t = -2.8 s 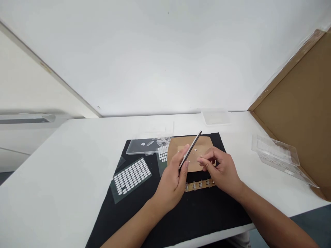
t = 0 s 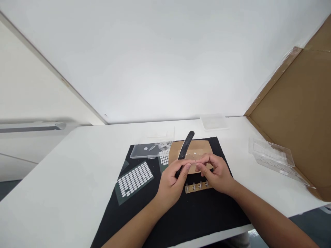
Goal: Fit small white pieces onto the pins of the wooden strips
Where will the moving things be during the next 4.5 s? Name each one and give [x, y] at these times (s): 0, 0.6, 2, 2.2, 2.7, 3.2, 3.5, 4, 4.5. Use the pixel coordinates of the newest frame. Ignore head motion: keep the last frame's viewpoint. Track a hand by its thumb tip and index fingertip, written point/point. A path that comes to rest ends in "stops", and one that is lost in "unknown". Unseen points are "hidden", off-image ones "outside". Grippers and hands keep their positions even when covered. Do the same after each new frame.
black curved nail file: [184, 152] [185, 153] [150, 139] [151, 140] [153, 155] stops
small translucent nail tip: [195, 163] [197, 170] [198, 162] [198, 162] [195, 159] [193, 168] [194, 169] [192, 169] [195, 170]
left hand: [190, 164]/[195, 163] [194, 171]/[197, 167] [150, 148]/[148, 143] [150, 149]/[149, 143] [183, 161]/[186, 155] [191, 169]/[194, 165] [193, 171]/[193, 165] [191, 171]/[192, 167] [192, 172]/[193, 171]
right hand: [197, 166]/[197, 167] [196, 171]/[198, 175] [199, 164]/[201, 169] [199, 165]/[200, 169] [198, 162]/[198, 166] [195, 170]/[196, 173] [195, 171]/[197, 174] [194, 171]/[195, 172] [193, 174]/[194, 162]

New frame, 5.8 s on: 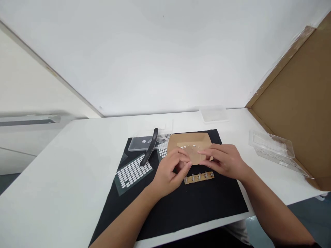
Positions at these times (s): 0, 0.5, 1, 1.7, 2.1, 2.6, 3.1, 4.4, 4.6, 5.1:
small translucent nail tip: [199, 157] [213, 170] hidden hidden hidden hidden hidden hidden hidden hidden
left hand: [190, 163]/[191, 165] [198, 177]/[197, 178] [199, 177]/[196, 179] stops
right hand: [202, 162]/[199, 154] [217, 174]/[215, 171] [218, 174]/[221, 175] [216, 174]/[219, 175] stops

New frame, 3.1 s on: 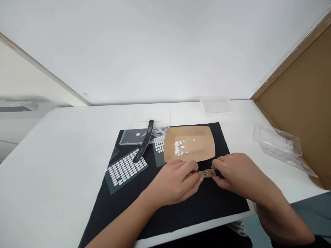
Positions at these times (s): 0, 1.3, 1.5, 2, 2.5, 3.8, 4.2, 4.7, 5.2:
left hand: [199, 177]/[195, 179] [200, 177]/[195, 179] [200, 177]/[194, 180] [200, 176]/[194, 179] [199, 177]/[195, 179] [201, 179]/[198, 179] [200, 180]/[200, 178] stops
right hand: [218, 173]/[223, 176] [217, 173]/[222, 175] [217, 174]/[222, 176] [217, 173]/[222, 176] [214, 177]/[217, 174] [215, 173]/[217, 174] [214, 172]/[215, 172] [213, 173]/[212, 170] [217, 182]/[212, 173]

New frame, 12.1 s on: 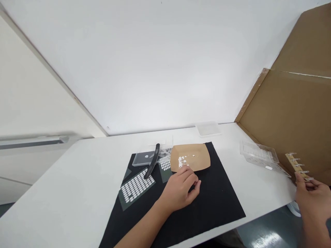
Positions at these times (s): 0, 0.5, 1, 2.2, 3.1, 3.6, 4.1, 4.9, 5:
black curved nail file: [154, 162] [154, 162] [154, 162] [154, 162] [154, 162] [157, 156] [157, 154] [144, 147] [145, 146]
wooden strip with metal pins: [298, 169] [287, 157] [251, 135] [213, 149] [218, 149] [215, 149] stops
left hand: [197, 181]/[197, 186] [196, 179]/[197, 183] [185, 174]/[195, 168] [194, 176]/[192, 180] [172, 157]/[172, 154] [160, 158]/[154, 163] [156, 158]/[154, 163] [146, 151]/[145, 155] [147, 151]/[146, 155]
right hand: [295, 175]/[303, 186] [283, 162]/[290, 171] [253, 143]/[260, 143] [215, 152]/[219, 155] [217, 152]/[226, 156] [218, 152]/[226, 143] [169, 150]/[168, 151] [162, 154]/[162, 156] [163, 154]/[161, 157]

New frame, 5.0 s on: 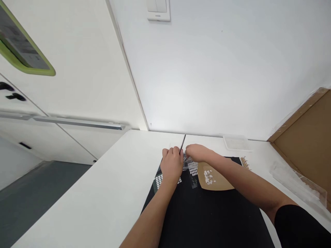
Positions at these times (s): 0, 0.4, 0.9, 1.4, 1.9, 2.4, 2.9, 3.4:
small translucent nail tip: hidden hidden hidden hidden [186, 152] [195, 150] [193, 150] [191, 152]
left hand: [181, 151]/[179, 154] [182, 151]/[179, 154] [176, 149]/[175, 152] [178, 150]/[177, 153] [182, 149]/[182, 145] [193, 154]/[194, 152] [192, 153]/[192, 153] [190, 153]/[190, 155]
right hand: [192, 157]/[189, 159] [191, 156]/[187, 158] [183, 166]/[183, 163] [185, 163]/[185, 163] [187, 154]/[187, 154] [195, 149]/[196, 148] [194, 150]/[196, 151] [194, 152]/[192, 153]

